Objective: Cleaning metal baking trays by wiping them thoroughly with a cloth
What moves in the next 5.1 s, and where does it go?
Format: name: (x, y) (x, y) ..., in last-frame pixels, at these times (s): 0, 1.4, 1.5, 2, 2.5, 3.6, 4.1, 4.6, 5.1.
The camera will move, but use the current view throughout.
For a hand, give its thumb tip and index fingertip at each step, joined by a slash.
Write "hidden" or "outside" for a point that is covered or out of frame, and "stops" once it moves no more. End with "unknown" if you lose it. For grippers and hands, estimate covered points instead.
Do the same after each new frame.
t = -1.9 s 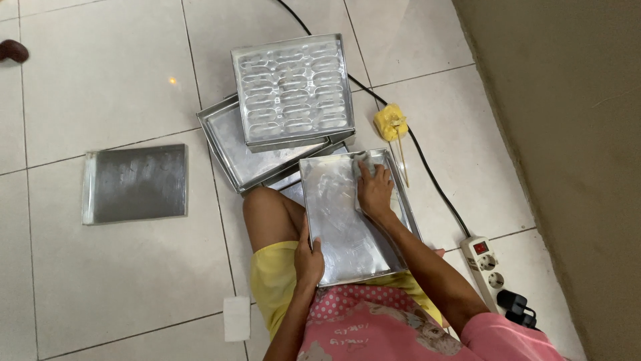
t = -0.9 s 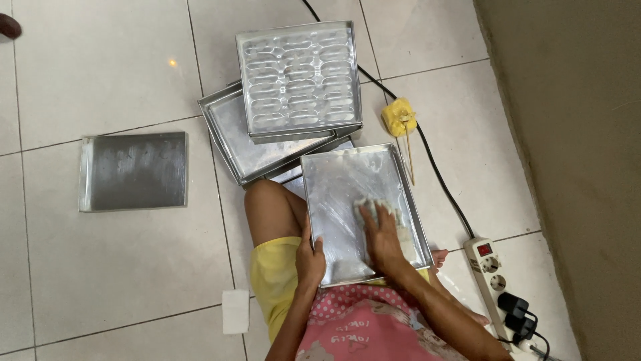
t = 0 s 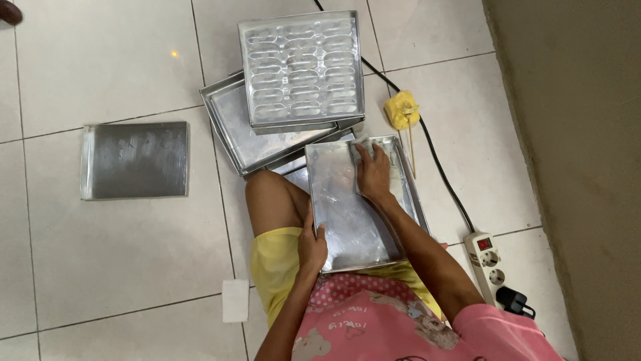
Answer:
plain shiny metal baking tray: (365, 205) (372, 207) (367, 207) (367, 212) (362, 213) (341, 205) (335, 200) stops
off-white wiping cloth: (373, 168) (345, 217) (352, 228) (347, 212) (348, 192) (365, 196) (357, 189) (354, 227) (350, 203)
left hand: (322, 226)/(311, 203) (316, 210)/(319, 212) (317, 206)/(310, 204) (313, 195)/(305, 195) (314, 197)/(302, 180) (299, 196)/(282, 179) (291, 196)/(274, 180) (292, 199)/(274, 182) (293, 195)/(277, 176)
right hand: (360, 161)/(356, 144) (327, 227)/(316, 201) (333, 244)/(320, 218) (325, 220)/(315, 201) (327, 193)/(323, 171) (345, 198)/(338, 177) (337, 195)/(328, 174) (337, 243)/(324, 215) (335, 216)/(324, 188)

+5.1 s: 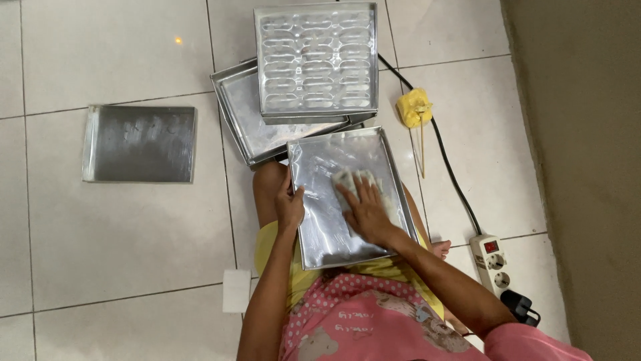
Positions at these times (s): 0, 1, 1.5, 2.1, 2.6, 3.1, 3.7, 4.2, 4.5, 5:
off-white wiping cloth: (362, 200) (342, 170) (329, 200) (331, 212) (338, 225) (342, 212) (361, 191) (369, 161) (380, 218) (368, 197)
right hand: (345, 211)/(336, 183) (321, 176)/(313, 155) (315, 217)/(302, 183) (316, 223)/(300, 198) (326, 238)/(308, 214) (332, 224)/(318, 199) (344, 203)/(337, 182) (351, 164)/(351, 142) (359, 230)/(356, 200) (348, 209)/(342, 181)

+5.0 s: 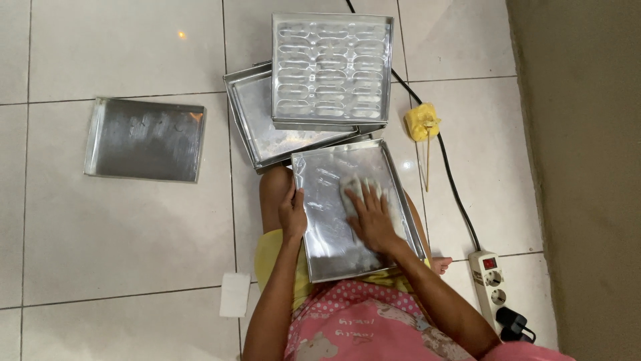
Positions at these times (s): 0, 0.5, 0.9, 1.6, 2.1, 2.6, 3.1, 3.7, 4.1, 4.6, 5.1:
off-white wiping cloth: (369, 206) (363, 170) (348, 215) (324, 205) (332, 236) (331, 231) (331, 187) (360, 178) (385, 209) (374, 232) (365, 199)
right hand: (348, 217)/(343, 189) (345, 171)/(346, 149) (342, 229)/(322, 201) (318, 219)/(311, 186) (326, 251)/(313, 223) (319, 241)/(310, 214) (309, 199)/(317, 168) (342, 187)/(344, 160) (369, 218)/(371, 195) (362, 252)/(351, 219) (349, 215)/(342, 183)

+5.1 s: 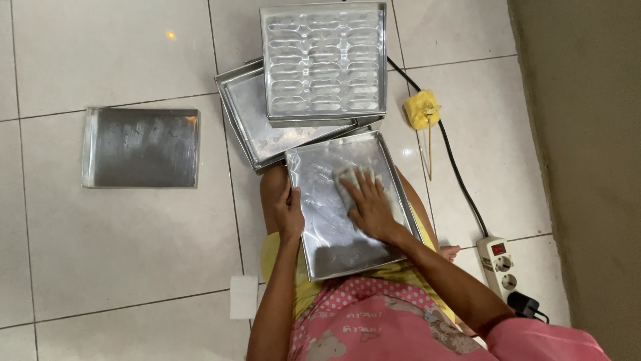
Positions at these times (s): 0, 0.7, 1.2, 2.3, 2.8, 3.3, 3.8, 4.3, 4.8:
off-white wiping cloth: (365, 195) (350, 234) (337, 193) (319, 189) (329, 224) (344, 231) (356, 206) (367, 171) (371, 177)
right hand: (350, 211)/(340, 179) (343, 260)/(329, 229) (320, 204)/(313, 178) (301, 198)/(294, 172) (312, 235)/(302, 209) (330, 246)/(318, 220) (339, 221)/(329, 195) (349, 181)/(346, 153) (352, 184)/(348, 158)

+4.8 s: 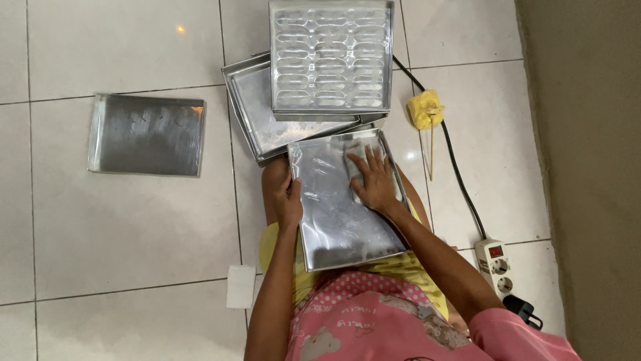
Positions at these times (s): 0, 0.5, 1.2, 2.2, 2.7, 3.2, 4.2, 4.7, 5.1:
plain shiny metal baking tray: (349, 199) (352, 202) (353, 209) (364, 213) (369, 206) (374, 207) (361, 203) (358, 196) (358, 193)
off-white wiping cloth: (370, 173) (346, 165) (329, 180) (337, 176) (332, 191) (336, 209) (337, 198) (327, 206) (398, 186)
left hand: (300, 179)/(292, 170) (301, 182)/(294, 166) (309, 198)/(293, 168) (325, 217)/(296, 180) (313, 200)/(294, 190) (306, 191)/(309, 192) (304, 198)/(309, 199) (303, 177)/(297, 177) (303, 182)/(287, 171)
right hand: (351, 180)/(347, 154) (331, 173)/(326, 145) (321, 190)/(305, 167) (329, 176)/(332, 151) (320, 192)/(316, 167) (316, 212)/(307, 189) (323, 197)/(317, 175) (310, 214)/(304, 187) (386, 190)/(389, 165)

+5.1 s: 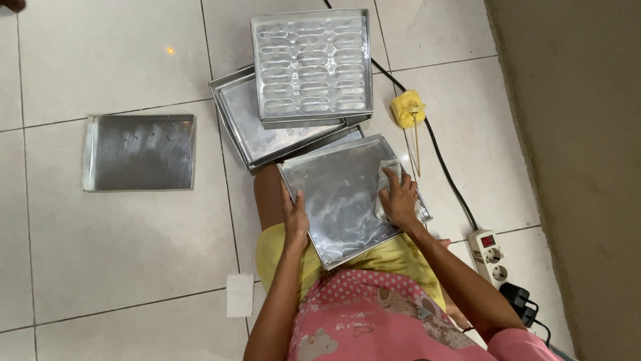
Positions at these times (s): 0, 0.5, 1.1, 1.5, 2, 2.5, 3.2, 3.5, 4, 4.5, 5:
plain shiny metal baking tray: (354, 198) (358, 197) (376, 203) (382, 204) (386, 205) (387, 201) (386, 200) (384, 206) (385, 211) (383, 208) (380, 200)
off-white wiping cloth: (394, 189) (380, 184) (369, 179) (357, 215) (361, 183) (353, 173) (356, 190) (357, 201) (367, 179) (370, 195) (361, 175)
left hand: (299, 190)/(282, 180) (307, 200)/(285, 189) (329, 227)/(303, 210) (321, 190)/(329, 181) (334, 218)/(331, 202) (336, 223)/(331, 206) (332, 213)/(326, 199) (335, 200)/(328, 185) (336, 212)/(328, 193) (334, 197)/(328, 182) (332, 194)/(325, 181)
right hand: (382, 193)/(383, 168) (362, 184)/(361, 162) (350, 177)/(348, 162) (339, 212)/(324, 197) (340, 171)/(338, 159) (343, 154)/(335, 143) (336, 191)/(334, 170) (344, 203)/(337, 178) (352, 175)/(350, 156) (356, 193)/(352, 174) (346, 169)/(343, 153)

